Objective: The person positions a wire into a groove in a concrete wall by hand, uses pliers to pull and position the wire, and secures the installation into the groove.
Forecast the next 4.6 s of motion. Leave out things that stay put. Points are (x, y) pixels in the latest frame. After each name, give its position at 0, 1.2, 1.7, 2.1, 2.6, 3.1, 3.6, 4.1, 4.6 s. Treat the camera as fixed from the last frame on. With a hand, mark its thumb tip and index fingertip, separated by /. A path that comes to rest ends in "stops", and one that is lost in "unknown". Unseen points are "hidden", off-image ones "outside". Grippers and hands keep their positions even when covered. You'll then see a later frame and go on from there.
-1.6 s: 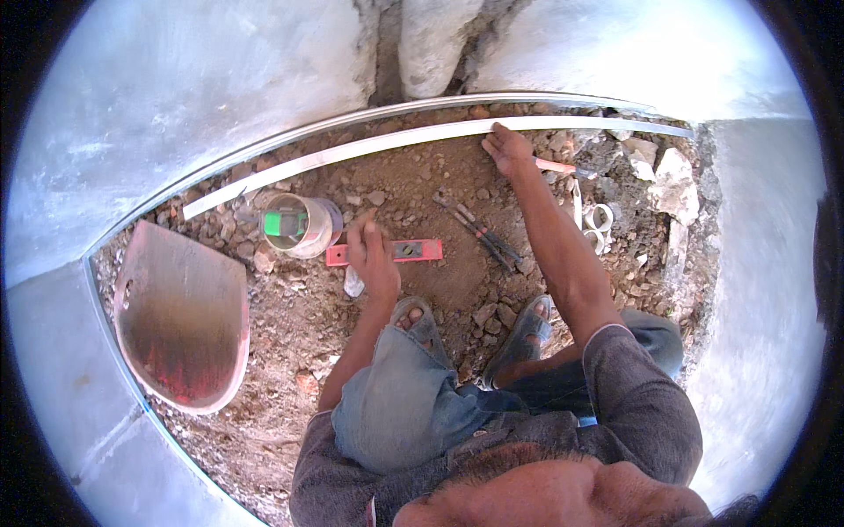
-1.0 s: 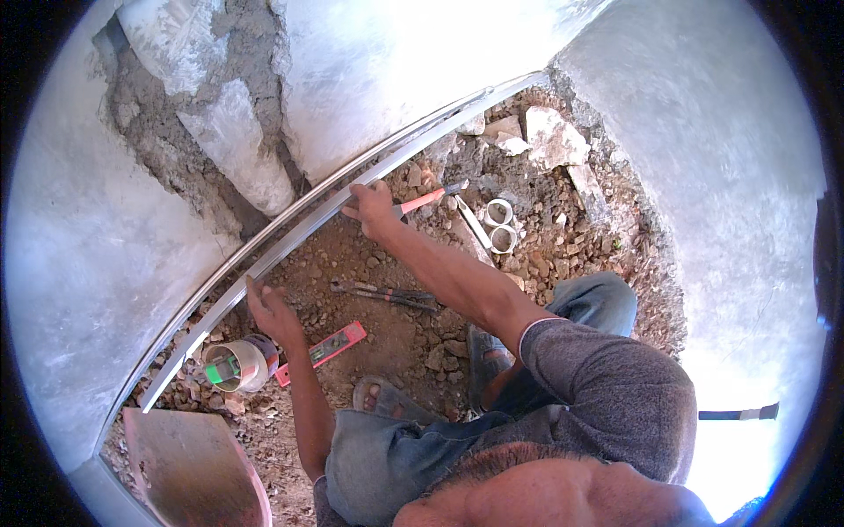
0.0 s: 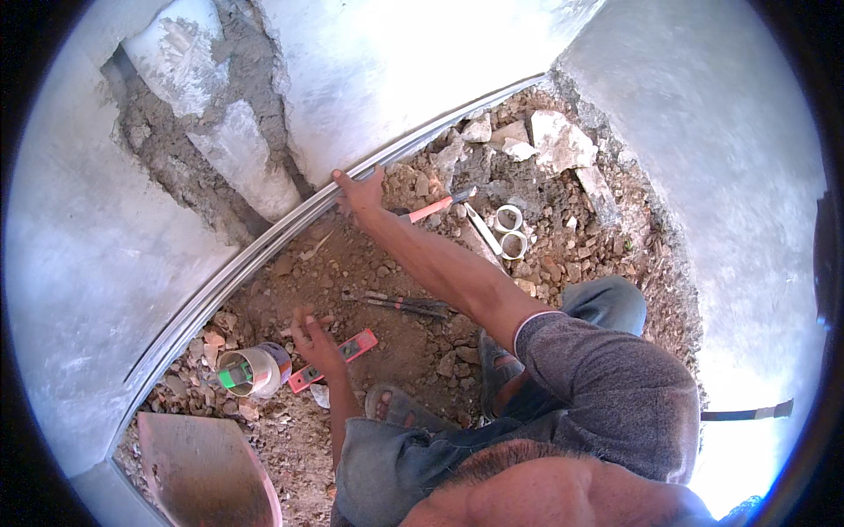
long silver metal strip: (303, 215) (293, 229) (285, 233) (295, 227) (302, 217) (296, 222) stops
thin tie wire: hidden hidden hidden hidden (353, 232) (329, 237) (330, 244) (308, 228) (323, 228)
left hand: (306, 319)/(298, 308) (297, 310)/(295, 302) (337, 245)/(344, 244) (328, 234)/(318, 223) (301, 230)/(299, 219) (291, 240)/(290, 227) (294, 239)/(290, 217) (290, 231)/(284, 212) (294, 227)/(286, 213)
right hand: (332, 175)/(370, 165) (336, 186)/(369, 164) (331, 209)/(336, 191) (328, 210)/(332, 208) (355, 230)/(357, 227) (332, 238)/(335, 234) (333, 245)/(332, 244) (318, 229)/(315, 224) (330, 232)/(329, 227)

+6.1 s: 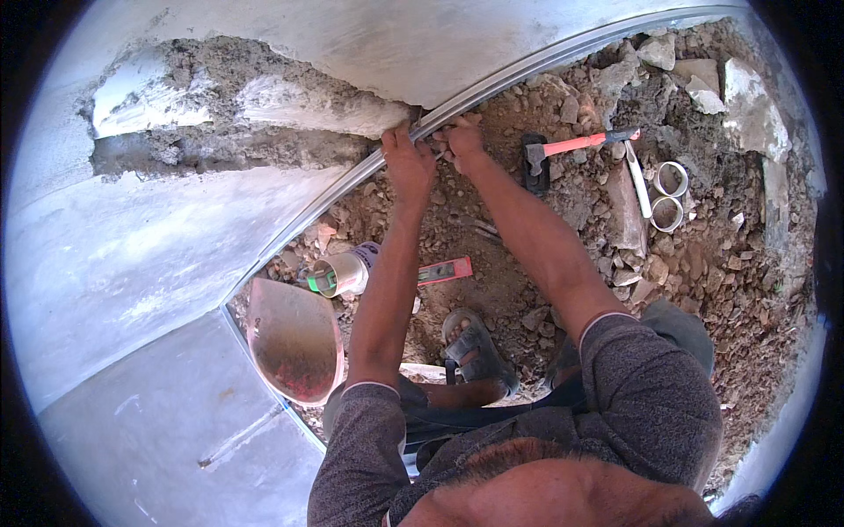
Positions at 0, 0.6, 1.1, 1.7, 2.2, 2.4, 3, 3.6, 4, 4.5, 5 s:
thin tie wire: (433, 137) (433, 138) (425, 141) (434, 127) (429, 125) (426, 133) (432, 124) (433, 125) (426, 122) (433, 116) (436, 115)
left hand: (420, 141)/(407, 120) (419, 145)/(405, 121) (418, 146)/(402, 124) (421, 138)/(406, 117) (414, 132)/(411, 124) (411, 131)/(406, 128) (414, 117)/(409, 122) (427, 128)/(421, 117) (434, 136)/(426, 117) (438, 134)/(425, 113) (441, 129)/(428, 112)
right hand: (444, 130)/(439, 122) (444, 132)/(442, 126) (435, 131)/(443, 116) (444, 127)/(448, 112) (447, 122)/(454, 112) (448, 131)/(455, 127) (446, 133)/(449, 127) (439, 126)/(437, 118) (434, 122)/(432, 111) (435, 115)/(436, 107) (442, 111)/(439, 107)

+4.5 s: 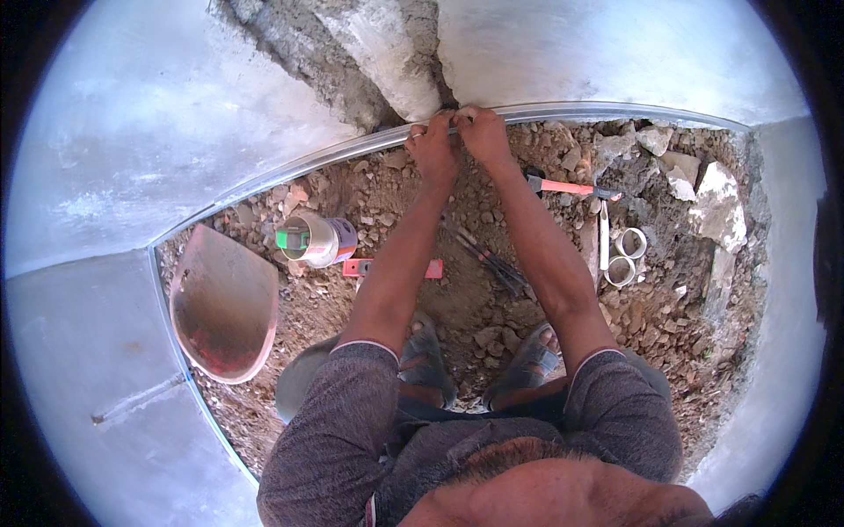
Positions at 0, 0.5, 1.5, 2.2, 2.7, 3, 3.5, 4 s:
left hand: (451, 137)/(450, 114) (456, 134)/(454, 114) (458, 125)/(460, 113) stops
right hand: (459, 119)/(461, 113) (467, 118)/(465, 114) (473, 127)/(477, 124) (481, 131)/(478, 120) (463, 135)/(465, 127) (469, 126)/(473, 124) (463, 132)/(467, 127) (461, 136)/(465, 128)

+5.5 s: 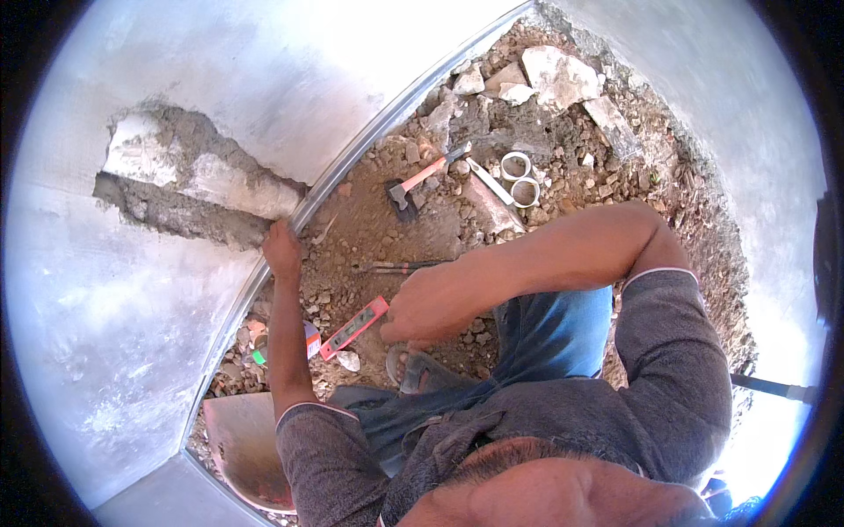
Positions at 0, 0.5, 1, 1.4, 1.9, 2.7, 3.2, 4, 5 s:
right hand: (420, 347)/(412, 328) (435, 358)/(424, 338) (439, 360)/(428, 340) (440, 360)/(427, 339) (439, 360)/(426, 340) (439, 356)/(424, 339) (443, 357)/(428, 337) (442, 355)/(428, 336) (442, 343)/(429, 325)

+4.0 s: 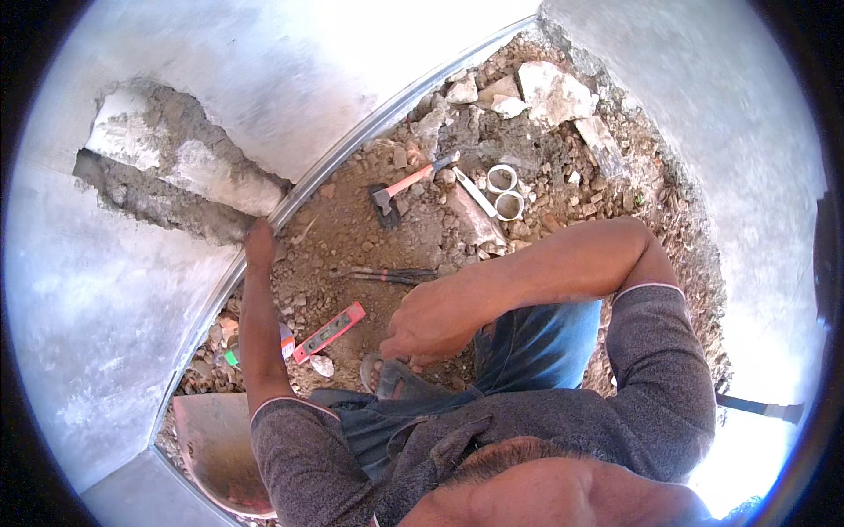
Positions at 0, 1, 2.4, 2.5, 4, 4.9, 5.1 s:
long silver metal strip: (276, 220) (282, 218) (286, 210) stops
black-handled pliers: (385, 274) (385, 274) (372, 258) (372, 253) (324, 227) (309, 240) (303, 244)
thin tie wire: hidden hidden (306, 186) (306, 186) (297, 196) (286, 202) (282, 206)
right hand: (423, 366)/(409, 346) (424, 353)/(410, 335) (392, 261)/(395, 250) (389, 257)/(392, 246) (347, 222)/(358, 215) (341, 206)/(343, 220) (336, 226)/(341, 222)

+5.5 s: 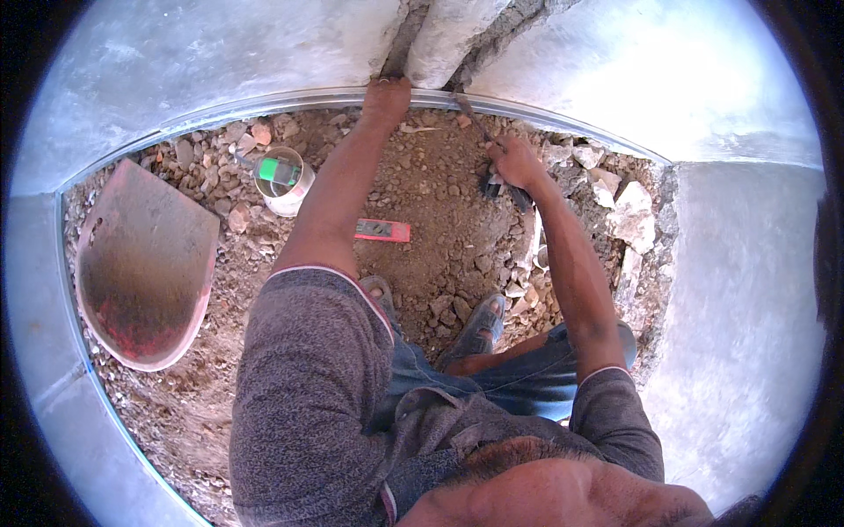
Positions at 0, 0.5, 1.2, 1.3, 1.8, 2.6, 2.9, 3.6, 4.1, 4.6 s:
long silver metal strip: (419, 99) (414, 100) (413, 99) (414, 98) (429, 95) (417, 98) (405, 100) (446, 104) stops
black-handled pliers: (491, 142) (478, 143) (469, 152) (463, 163) (434, 205) stops
left hand: (400, 94)/(398, 91) (395, 92)/(394, 91) (394, 95)/(392, 94) (394, 95)/(392, 92) (407, 102)/(408, 86) (394, 98)/(397, 88) (382, 100)/(381, 90) (396, 225)/(391, 216) (360, 317)/(358, 312) (402, 270)/(399, 269)
right hand: (487, 148)/(493, 143) (474, 159)/(485, 147) (466, 169)/(470, 164) (456, 181)/(458, 176) (466, 127)/(466, 125) (450, 188)/(447, 179) (481, 235)/(475, 225) (531, 211)/(528, 206) (528, 274)/(528, 273) (558, 243)/(555, 243)

